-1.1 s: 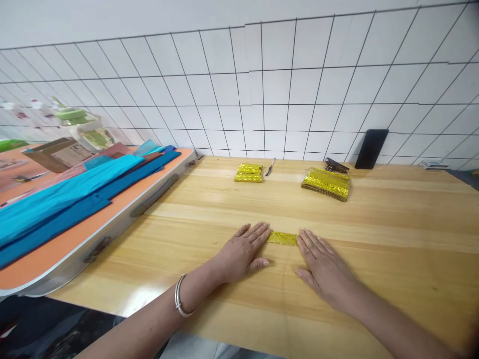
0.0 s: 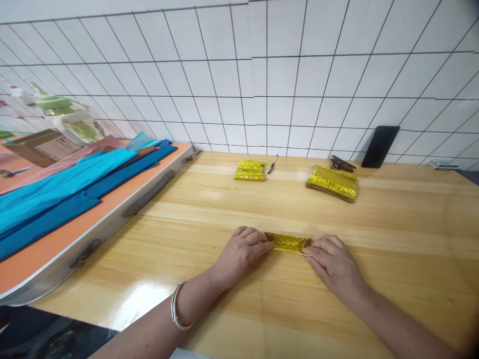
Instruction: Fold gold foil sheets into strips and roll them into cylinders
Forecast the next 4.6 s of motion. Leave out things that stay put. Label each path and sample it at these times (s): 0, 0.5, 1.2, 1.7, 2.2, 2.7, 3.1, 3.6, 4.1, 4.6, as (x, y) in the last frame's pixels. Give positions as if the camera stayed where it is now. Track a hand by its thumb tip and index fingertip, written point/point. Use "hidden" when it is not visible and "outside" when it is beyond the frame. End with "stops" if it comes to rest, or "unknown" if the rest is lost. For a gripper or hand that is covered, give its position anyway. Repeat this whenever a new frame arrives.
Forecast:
gold foil strip: (287, 242) (286, 247) (286, 245) (286, 244) (285, 244) (287, 246) (289, 244) (289, 252) (288, 253) (291, 248)
left hand: (267, 250)/(276, 246) (264, 253)/(273, 253) (263, 252)/(272, 248) (262, 249)/(269, 247) (262, 248)/(269, 245) (267, 236)/(269, 234) (269, 234)/(272, 233) (269, 247)/(269, 245) (264, 254)/(269, 256) (266, 248)/(268, 250)

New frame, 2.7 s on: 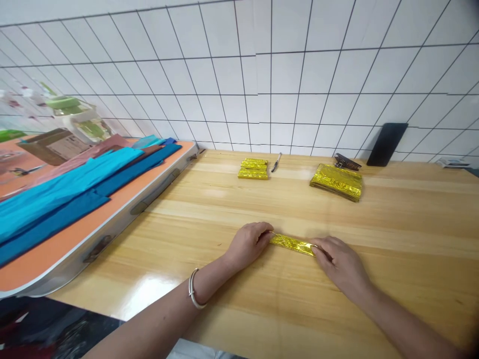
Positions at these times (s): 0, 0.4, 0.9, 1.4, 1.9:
left hand: (272, 234)/(273, 233) (274, 232)/(277, 231) (274, 245)/(274, 243) (269, 253)/(274, 254) (271, 246)/(274, 248)

